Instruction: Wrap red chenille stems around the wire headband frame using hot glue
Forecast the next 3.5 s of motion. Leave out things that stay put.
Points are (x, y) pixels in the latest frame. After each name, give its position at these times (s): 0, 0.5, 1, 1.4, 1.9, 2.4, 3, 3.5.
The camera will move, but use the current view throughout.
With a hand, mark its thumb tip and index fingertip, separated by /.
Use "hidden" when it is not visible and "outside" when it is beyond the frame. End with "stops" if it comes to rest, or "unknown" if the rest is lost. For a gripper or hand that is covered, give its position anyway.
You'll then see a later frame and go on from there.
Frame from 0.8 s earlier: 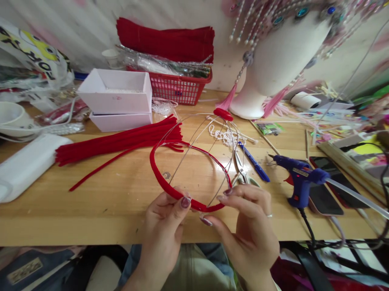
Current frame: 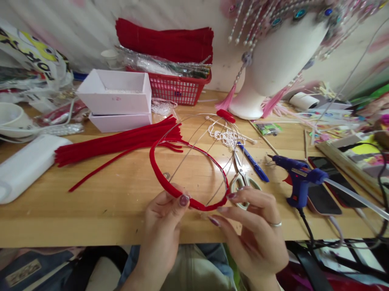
red-wrapped wire headband frame: (193, 164) (188, 162) (189, 161) (189, 160) (189, 154) (191, 158) stops
left hand: (190, 193)/(185, 194) (180, 188)/(176, 191) (181, 191)/(174, 190) (184, 190)/(177, 188) (182, 180)/(177, 178) (178, 185)/(178, 184) (184, 187)/(187, 190) (186, 188)/(182, 185)
right hand: (223, 209)/(221, 212) (288, 249)/(265, 235) (258, 205)/(265, 195) (254, 202)/(274, 171) (216, 195)/(213, 182) (199, 203)/(195, 198) (201, 200)/(198, 206) (202, 199)/(200, 207)

